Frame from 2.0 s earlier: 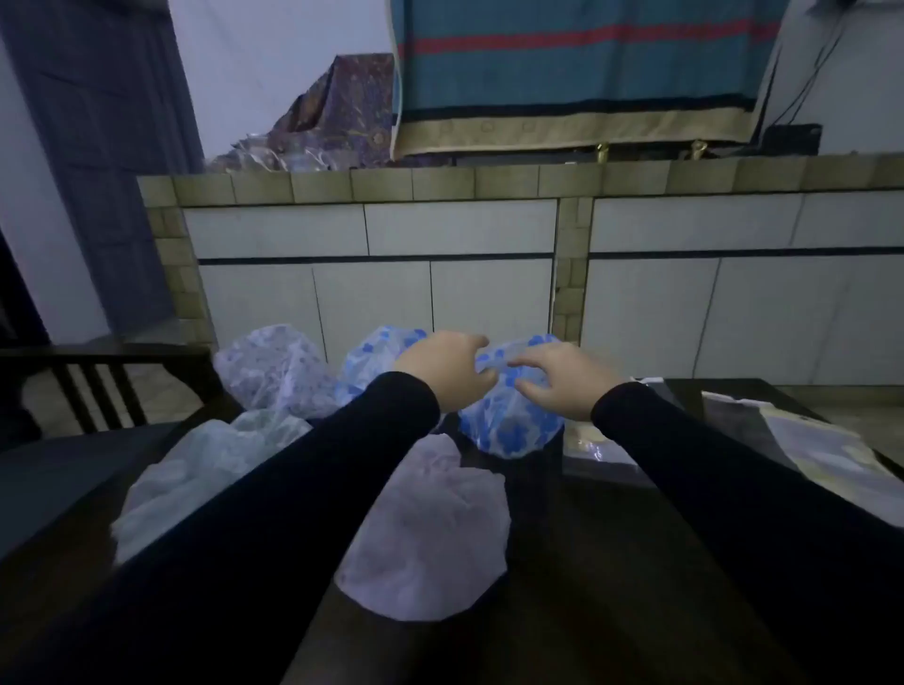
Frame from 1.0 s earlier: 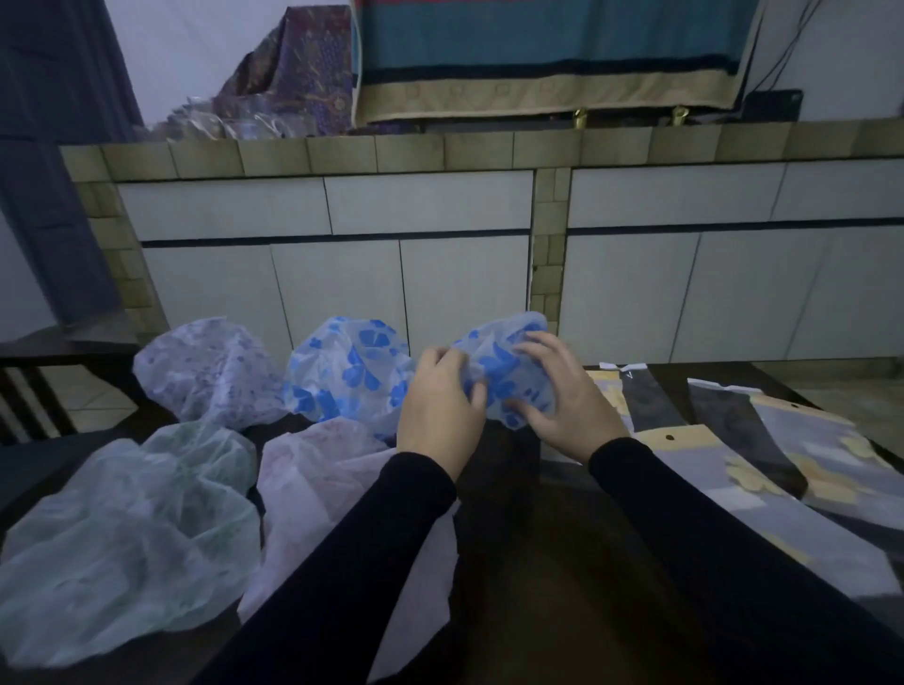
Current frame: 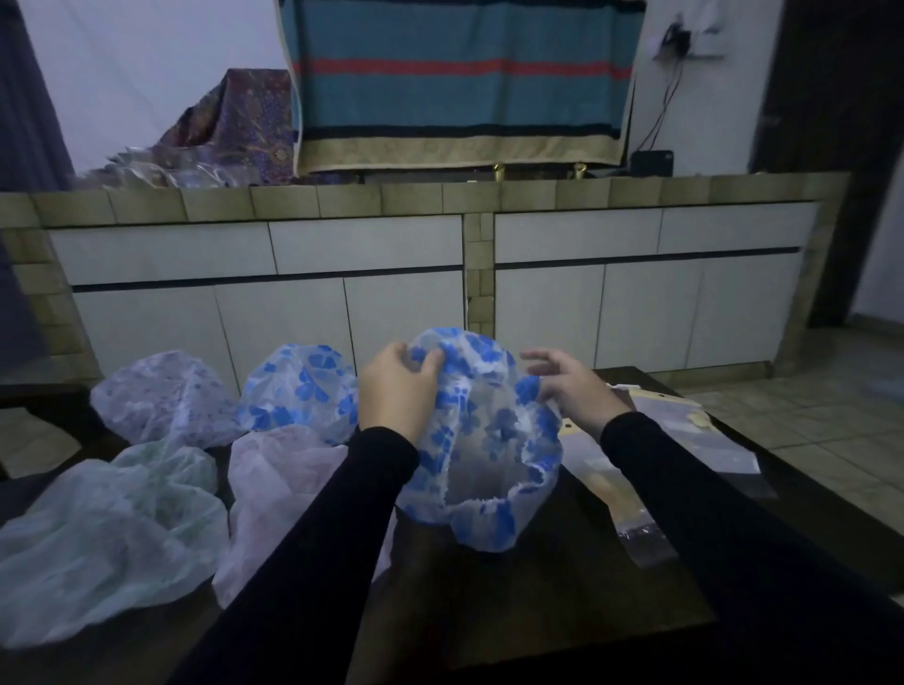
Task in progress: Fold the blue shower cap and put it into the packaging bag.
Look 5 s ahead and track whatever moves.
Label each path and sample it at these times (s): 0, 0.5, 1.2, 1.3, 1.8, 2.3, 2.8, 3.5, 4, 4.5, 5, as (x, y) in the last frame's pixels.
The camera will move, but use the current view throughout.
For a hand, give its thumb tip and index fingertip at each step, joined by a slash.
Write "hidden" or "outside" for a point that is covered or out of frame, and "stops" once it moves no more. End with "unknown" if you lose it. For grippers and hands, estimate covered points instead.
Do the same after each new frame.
blue floral shower cap: (480, 438) (490, 461) (469, 498) (462, 506) (483, 479) (476, 501) (483, 478) (499, 497) (486, 504) (498, 502) (505, 475)
left hand: (433, 342)/(407, 347) (457, 382)/(457, 388) (424, 434)/(404, 436) (421, 435)/(397, 436) (419, 395)/(409, 410) (462, 389)/(449, 401) (432, 390)/(417, 366) (473, 390)/(474, 362) (479, 387)/(475, 387) (429, 374)/(430, 387) (459, 359)/(452, 369)
right hand: (537, 393)/(516, 360) (488, 348)/(494, 360) (500, 415)/(494, 404) (494, 417)/(475, 393) (517, 389)/(513, 397) (472, 378)/(477, 388) (497, 407)/(503, 407) (491, 403)/(505, 408) (509, 400)/(522, 415) (536, 380)/(542, 397) (526, 392)/(540, 406)

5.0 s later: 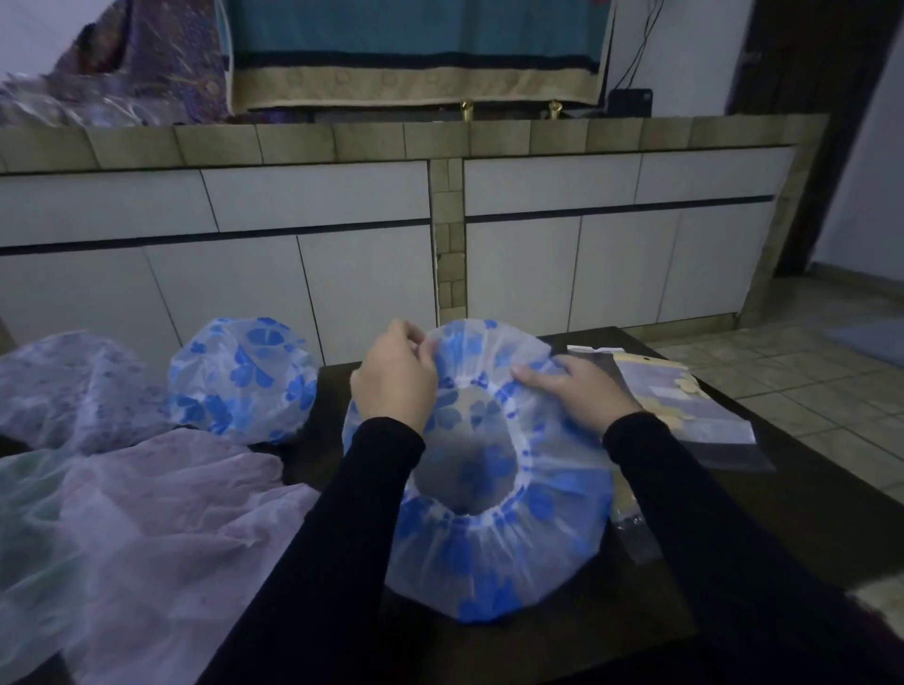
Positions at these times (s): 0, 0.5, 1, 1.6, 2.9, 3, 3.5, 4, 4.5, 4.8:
blue floral shower cap: (487, 470) (487, 501) (477, 496) (467, 496) (476, 536) (475, 535) (474, 504) (493, 458) (496, 481) (497, 470)
left hand: (428, 332)/(421, 344) (451, 352)/(442, 361) (443, 365)/(422, 353) (482, 501)/(422, 443) (489, 597)/(452, 488) (488, 585)/(446, 524) (460, 565)/(428, 579) (430, 437)/(416, 459) (409, 486)/(390, 487) (416, 446)/(393, 442)
right hand: (508, 369)/(524, 383) (496, 380)/(530, 404) (528, 379)/(545, 391) (476, 495)/(488, 444) (490, 588)/(482, 520) (518, 620)/(516, 560) (530, 489)/(536, 512) (561, 442)/(554, 435) (545, 424)/(577, 422) (553, 418)/(550, 410)

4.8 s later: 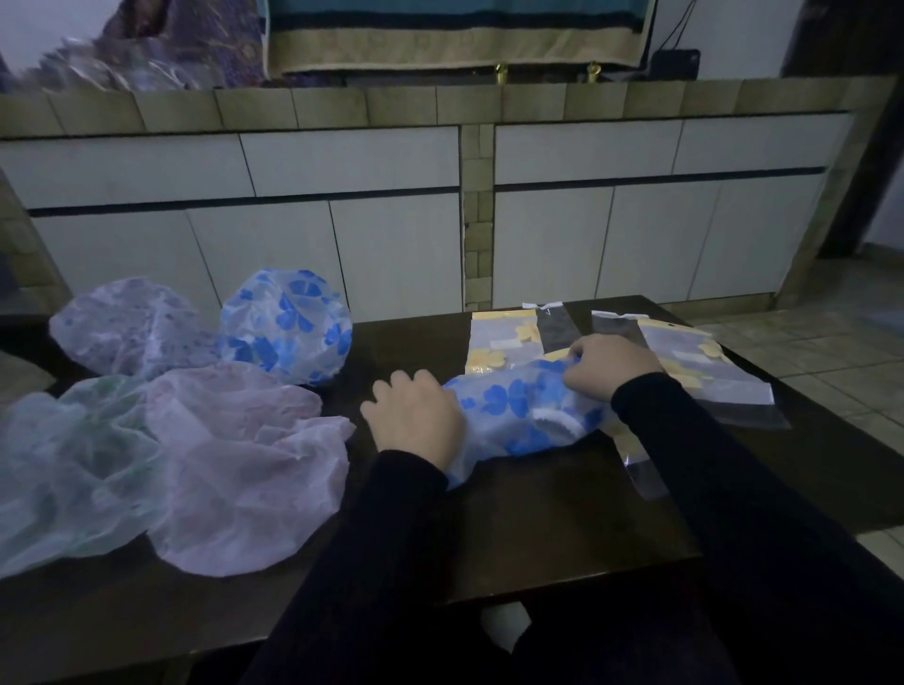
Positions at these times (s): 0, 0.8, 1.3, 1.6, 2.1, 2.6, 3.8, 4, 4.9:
blue floral shower cap: (517, 414) (503, 418) (496, 417) (488, 424) (482, 431) (489, 461) (441, 420) (440, 417) (431, 413)
left hand: (442, 387)/(422, 384) (439, 381)/(429, 399) (458, 365)/(454, 347) (484, 432)/(462, 393) (494, 443)/(454, 414) (482, 428)/(466, 395) (444, 377)/(432, 354) (440, 400)/(421, 386) (498, 495)/(481, 460)
right hand: (572, 369)/(570, 363) (542, 365)/(549, 371) (502, 349)/(511, 352) (491, 404)/(485, 377) (487, 412)/(485, 382) (465, 413)/(452, 391) (460, 436)/(468, 402) (461, 437)/(469, 402) (519, 468)/(494, 458)

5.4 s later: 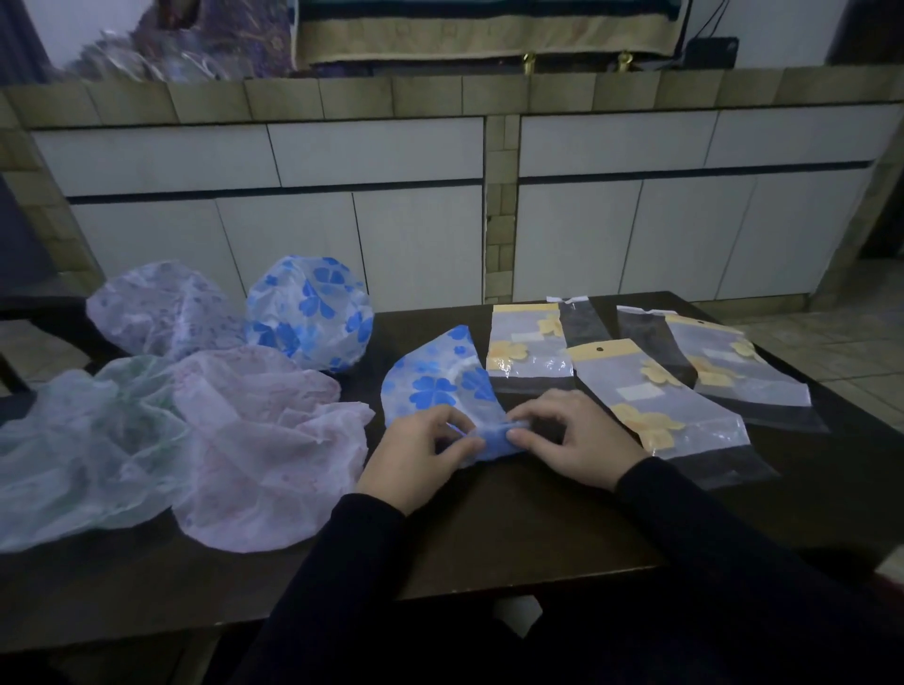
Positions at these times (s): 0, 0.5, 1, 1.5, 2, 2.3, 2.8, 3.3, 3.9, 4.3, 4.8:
blue floral shower cap: (445, 393) (443, 393) (445, 392) (462, 394) (462, 393) (459, 391) (460, 392) (463, 391) stops
left hand: (485, 442)/(475, 438) (464, 436)/(479, 441) (484, 441)/(470, 443) (479, 436)/(467, 451) (479, 423)/(460, 427) (480, 425)/(463, 425) (484, 447)/(462, 429) (469, 431)/(465, 426) (459, 420)/(452, 426) (462, 427)/(469, 420) (470, 435)/(469, 416)
right hand: (503, 433)/(500, 417) (500, 421)/(503, 408) (497, 444)/(500, 418) (503, 430)/(509, 441) (506, 423)/(510, 417) (498, 435)/(494, 428) (498, 437)/(490, 421) (502, 428)/(496, 421) (508, 412)/(511, 415) (503, 422)/(498, 402) (499, 442)/(489, 417)

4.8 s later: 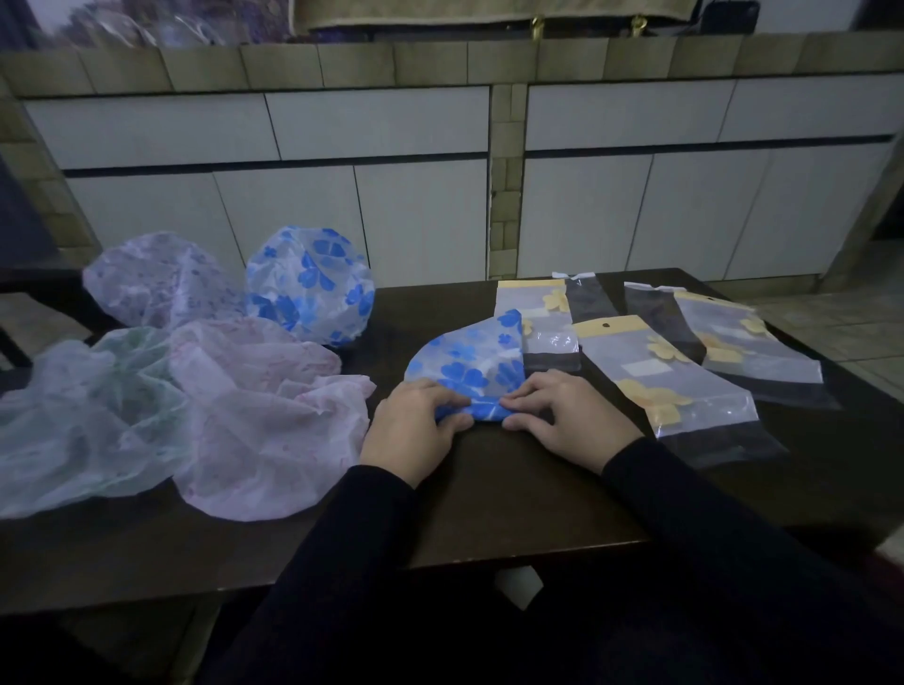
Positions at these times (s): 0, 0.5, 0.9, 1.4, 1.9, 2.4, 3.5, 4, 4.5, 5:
blue floral shower cap: (472, 369) (473, 369) (477, 371) (478, 370) (479, 369) (484, 375) (488, 373) (492, 373) (498, 378) (497, 379)
left hand: (472, 409)/(472, 390) (469, 396)/(465, 397) (470, 389)/(462, 395) (474, 396)/(477, 392) (475, 404)/(476, 385) (474, 388)/(467, 392) (476, 399)/(476, 379) (474, 385)/(472, 375) (480, 377)/(472, 377) (476, 373)/(469, 364)
right hand: (502, 416)/(492, 392) (506, 400)/(501, 395) (512, 381)/(517, 391) (513, 397)/(500, 387) (504, 404)/(497, 388) (509, 394)/(510, 399) (501, 397)/(490, 372) (504, 397)/(497, 377) (512, 381)/(504, 375) (515, 372)/(512, 370)

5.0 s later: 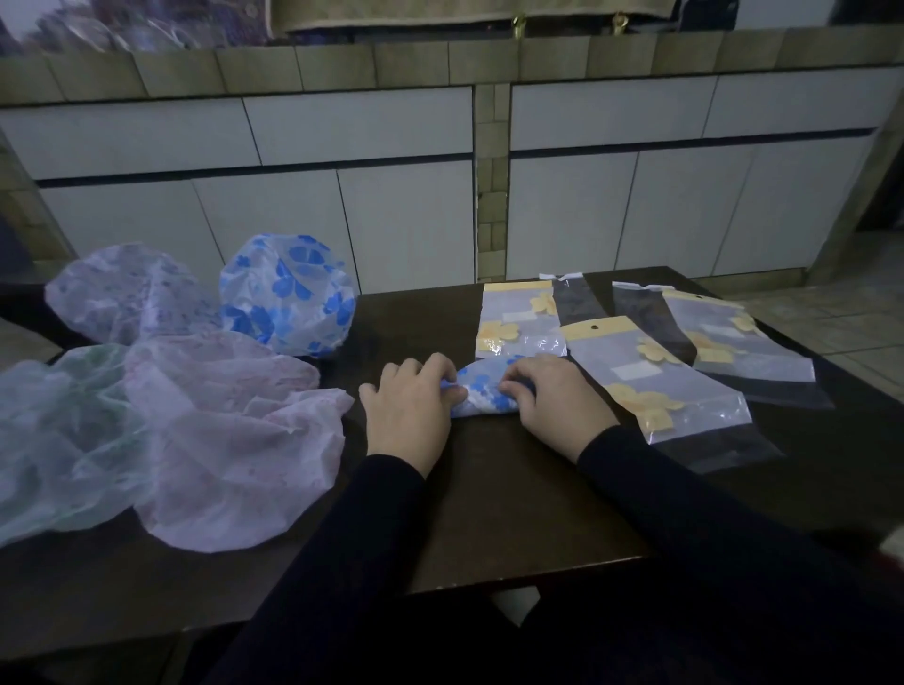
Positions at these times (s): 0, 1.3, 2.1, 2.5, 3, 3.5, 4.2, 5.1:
blue floral shower cap: (483, 387) (488, 390) (495, 388) (491, 390) (489, 390) (492, 388) (455, 331) (427, 313)
clear packaging bag with yellow header: (520, 322) (520, 322) (520, 322) (520, 322) (520, 322) (520, 322) (519, 307) (470, 302)
left hand: (460, 382)/(454, 372) (464, 388)/(460, 374) (481, 382)/(481, 367) (474, 384)/(472, 379) (483, 374)/(484, 373) (493, 386)/(491, 372) (452, 335)/(441, 323) (425, 319)/(413, 314)
right hand: (501, 379)/(499, 377) (506, 371)/(514, 368) (508, 380)/(505, 367) (515, 382)/(520, 373) (506, 377)/(502, 368) (509, 390)/(503, 377) (494, 345)/(493, 319) (475, 311)/(460, 284)

